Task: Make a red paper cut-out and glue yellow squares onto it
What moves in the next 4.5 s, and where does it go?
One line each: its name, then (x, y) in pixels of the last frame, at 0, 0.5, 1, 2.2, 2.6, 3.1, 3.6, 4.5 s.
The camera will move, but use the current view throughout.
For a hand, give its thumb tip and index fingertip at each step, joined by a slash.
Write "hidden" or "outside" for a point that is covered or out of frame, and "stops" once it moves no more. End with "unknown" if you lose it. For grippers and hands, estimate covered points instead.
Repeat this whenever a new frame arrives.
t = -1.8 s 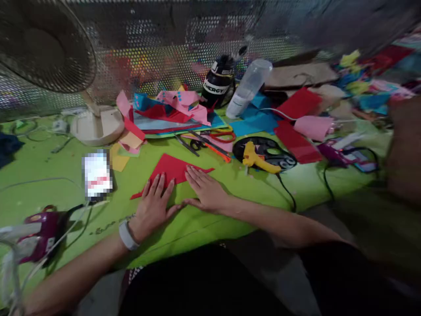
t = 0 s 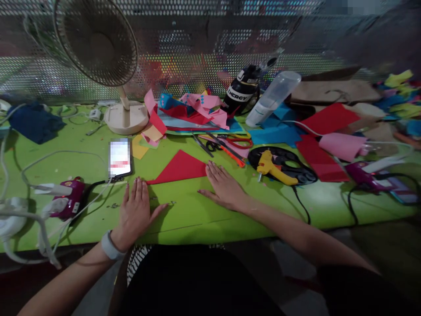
left hand: (168, 207)/(149, 180) (185, 172)/(183, 174) (187, 179)/(176, 183) (189, 183)/(178, 185) (175, 185)/(162, 187) (151, 187)/(136, 192) (163, 185)/(145, 193) (177, 166)/(179, 169)
right hand: (199, 191)/(205, 167) (201, 168)/(202, 167) (188, 181)/(199, 178) (187, 183)/(200, 179) (195, 184)/(208, 180) (216, 183)/(230, 180) (199, 184)/(203, 178) (195, 159)/(197, 152)

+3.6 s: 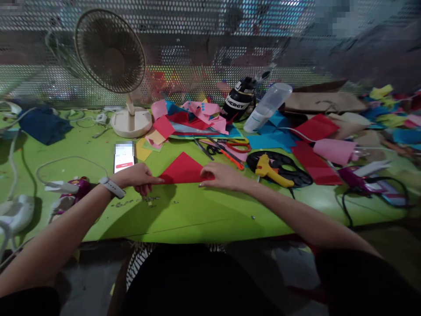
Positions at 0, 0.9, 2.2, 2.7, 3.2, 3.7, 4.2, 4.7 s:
red folded paper triangle: (183, 171) (187, 169) (184, 171) (184, 173) (188, 181) (187, 181) (189, 177) (190, 178)
left hand: (167, 184)/(150, 191) (180, 166)/(182, 169) (176, 169)/(176, 170) (173, 168)/(173, 167) (174, 170)/(176, 166) (172, 170)/(177, 169) (173, 172)/(182, 171) (179, 166)/(184, 168)
right hand: (201, 185)/(204, 179) (198, 159)/(199, 154) (200, 168)/(199, 170) (203, 167)/(199, 163) (205, 166)/(201, 162) (205, 166)/(201, 163) (203, 156)/(197, 163) (197, 163)/(197, 165)

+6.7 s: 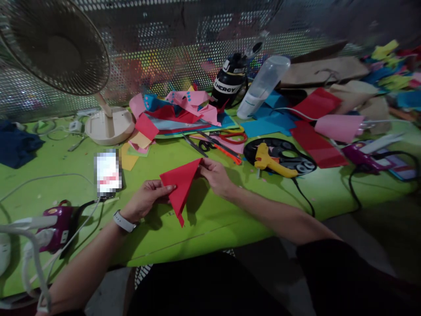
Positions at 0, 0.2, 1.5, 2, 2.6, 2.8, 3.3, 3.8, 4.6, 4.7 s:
red folded paper triangle: (180, 183) (179, 182) (181, 187) (182, 187) (180, 194) (179, 204) (175, 196) (175, 197) stops
left hand: (177, 188)/(175, 190) (175, 188)/(175, 188) (176, 192)/(174, 193) (177, 192)/(178, 191) (178, 198)/(177, 198) (178, 203)/(174, 204) (173, 198)/(166, 198) (174, 198)/(166, 200) stops
right hand: (194, 167)/(192, 168) (196, 164)/(193, 167) (192, 169)/(190, 167) (193, 163)/(192, 167) (189, 167)/(186, 168) (176, 193)/(184, 196) (171, 188)/(180, 188) (169, 187)/(177, 187) (173, 190)/(173, 189) (176, 190)/(175, 187)

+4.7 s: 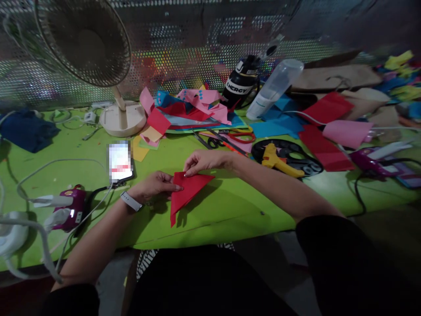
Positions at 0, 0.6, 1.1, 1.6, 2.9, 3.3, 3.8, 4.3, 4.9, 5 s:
red folded paper triangle: (187, 189) (187, 187) (181, 168) (184, 166) (180, 164) (180, 164) (184, 170) stops
left hand: (184, 189)/(178, 191) (183, 187)/(170, 189) (178, 172)/(176, 172) (179, 171)/(178, 171) (178, 171)/(178, 165) (180, 172)/(178, 166) (183, 177)/(182, 170) (181, 177)/(181, 171) stops
right hand: (186, 180)/(185, 178) (192, 175)/(195, 178) (199, 156)/(189, 145) (191, 164)/(186, 159) (184, 173)/(185, 171) (185, 172)/(185, 169) (197, 153)/(196, 152) (200, 151)/(199, 149) (203, 149)/(200, 147) (203, 148)/(200, 146)

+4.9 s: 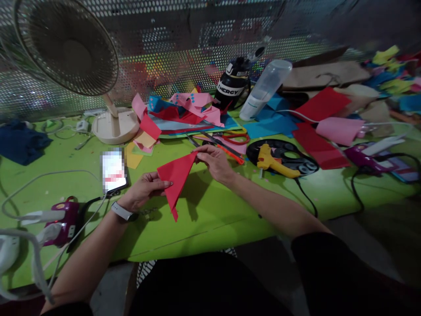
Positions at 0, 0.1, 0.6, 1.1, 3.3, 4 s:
red folded paper triangle: (176, 177) (175, 177) (175, 177) (183, 197) (184, 182) (181, 178)
left hand: (173, 184)/(173, 178) (172, 183)/(172, 178) (172, 185)/(172, 178) (180, 201)/(175, 200) (180, 190)/(178, 177) (175, 187)/(170, 166)
right hand: (196, 155)/(194, 153) (197, 154)/(194, 152) (205, 143)/(203, 143) (174, 189)/(182, 189) unknown

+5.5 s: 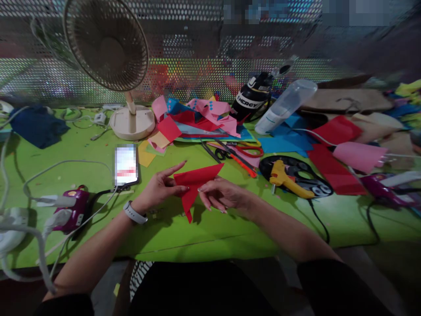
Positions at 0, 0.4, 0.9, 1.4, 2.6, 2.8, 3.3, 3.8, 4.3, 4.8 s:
red folded paper triangle: (193, 183) (195, 187) (192, 186) (195, 190) (195, 201) (194, 200) (192, 195) (188, 181) (191, 177) (185, 176)
left hand: (188, 191)/(184, 163) (187, 194)/(186, 166) (186, 191)/(187, 168) (189, 195)/(192, 172) (190, 202)/(190, 180) (190, 202)/(189, 179) (188, 199)/(189, 176) (185, 187)/(184, 170) (175, 177)/(181, 165) (180, 172)/(182, 175)
right hand: (199, 191)/(207, 207) (204, 201)/(207, 218) (204, 194)/(209, 209) (214, 199)/(210, 207) (184, 187)/(190, 187) (188, 188)/(191, 186) (201, 188)/(201, 184) (222, 167)/(222, 165) (206, 168)/(201, 164) (202, 178)/(199, 166)

